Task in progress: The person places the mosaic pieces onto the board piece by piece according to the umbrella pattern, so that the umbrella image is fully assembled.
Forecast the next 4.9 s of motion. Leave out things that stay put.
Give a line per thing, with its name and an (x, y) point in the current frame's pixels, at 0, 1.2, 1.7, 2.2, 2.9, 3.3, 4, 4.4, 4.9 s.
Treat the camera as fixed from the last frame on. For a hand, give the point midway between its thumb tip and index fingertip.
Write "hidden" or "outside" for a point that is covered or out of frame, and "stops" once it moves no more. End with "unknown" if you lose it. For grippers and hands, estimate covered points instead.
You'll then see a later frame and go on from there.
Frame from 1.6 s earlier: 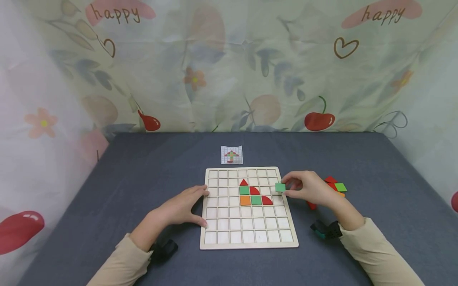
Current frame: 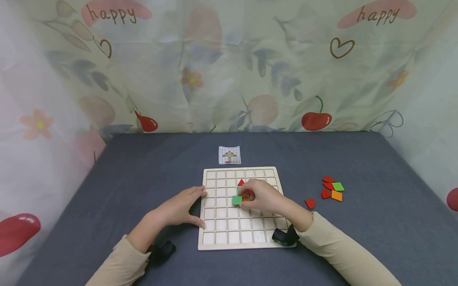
red quarter-circle tile: (310, 203) (310, 203) (310, 203) (310, 203) (310, 203) (310, 202) (304, 187) (297, 185) (281, 187)
right hand: (239, 199) (236, 198) (237, 200) (261, 188) (303, 201) (305, 202) (299, 189) (291, 187) (279, 189)

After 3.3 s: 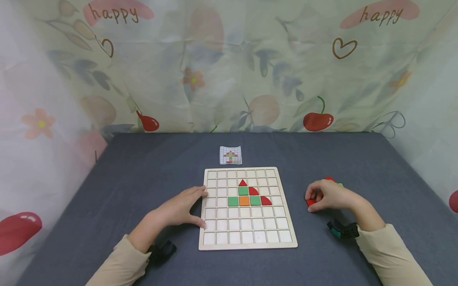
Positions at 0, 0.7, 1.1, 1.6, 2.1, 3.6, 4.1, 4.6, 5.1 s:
red quarter-circle tile: (311, 203) (305, 188) (298, 186) (282, 188) (264, 186) (234, 191) stops
right hand: (306, 203) (300, 189) (293, 188) (280, 190) (264, 186) (234, 188) (232, 188) (236, 185) (270, 177)

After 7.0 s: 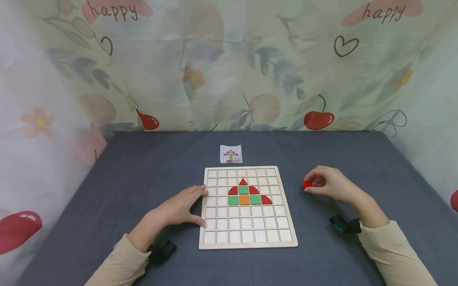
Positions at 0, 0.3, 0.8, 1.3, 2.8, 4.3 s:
red quarter-circle tile: (307, 184) (296, 184) (285, 184) (273, 183) (230, 196) (223, 201)
right hand: (304, 186) (292, 184) (282, 185) (271, 184) (230, 196) (225, 198)

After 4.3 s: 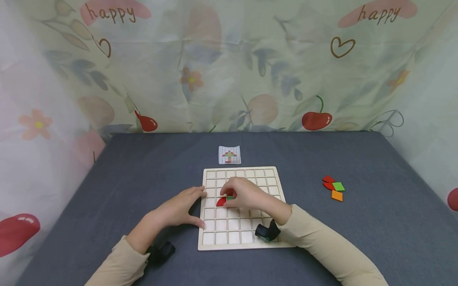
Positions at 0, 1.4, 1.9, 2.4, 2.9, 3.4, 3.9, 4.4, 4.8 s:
lime green square tile: (339, 187) (339, 187) (338, 186) (338, 180) (314, 175) (300, 177) (283, 185) (271, 192) (261, 201)
right hand: (224, 198) (333, 180) (334, 185) (333, 180) (312, 176) (299, 178) (283, 186) (271, 193) (261, 201)

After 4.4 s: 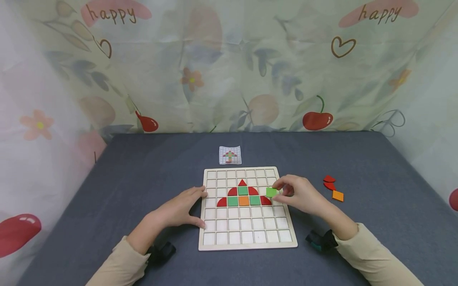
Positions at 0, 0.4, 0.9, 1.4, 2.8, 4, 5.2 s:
lime green square tile: (271, 192) (261, 201) (250, 209) (246, 212) stops
orange square tile: (338, 196) (338, 196) (338, 196) (338, 196) (338, 196) (338, 196) (323, 187)
right hand: (272, 193) (262, 201) (252, 208) (247, 210) (261, 197) (326, 187) (318, 188)

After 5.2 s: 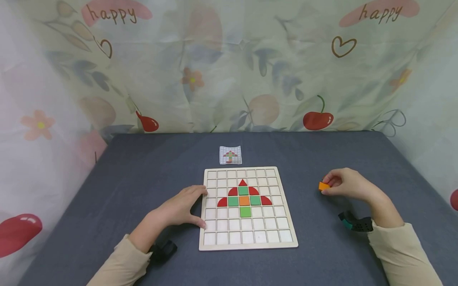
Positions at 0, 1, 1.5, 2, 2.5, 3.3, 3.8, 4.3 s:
orange square tile: (323, 187) (286, 190) (276, 195) (267, 200) (255, 213) (246, 223) stops
right hand: (319, 188) (284, 190) (275, 196) (265, 202) (254, 213) (246, 222) (246, 222) (278, 188)

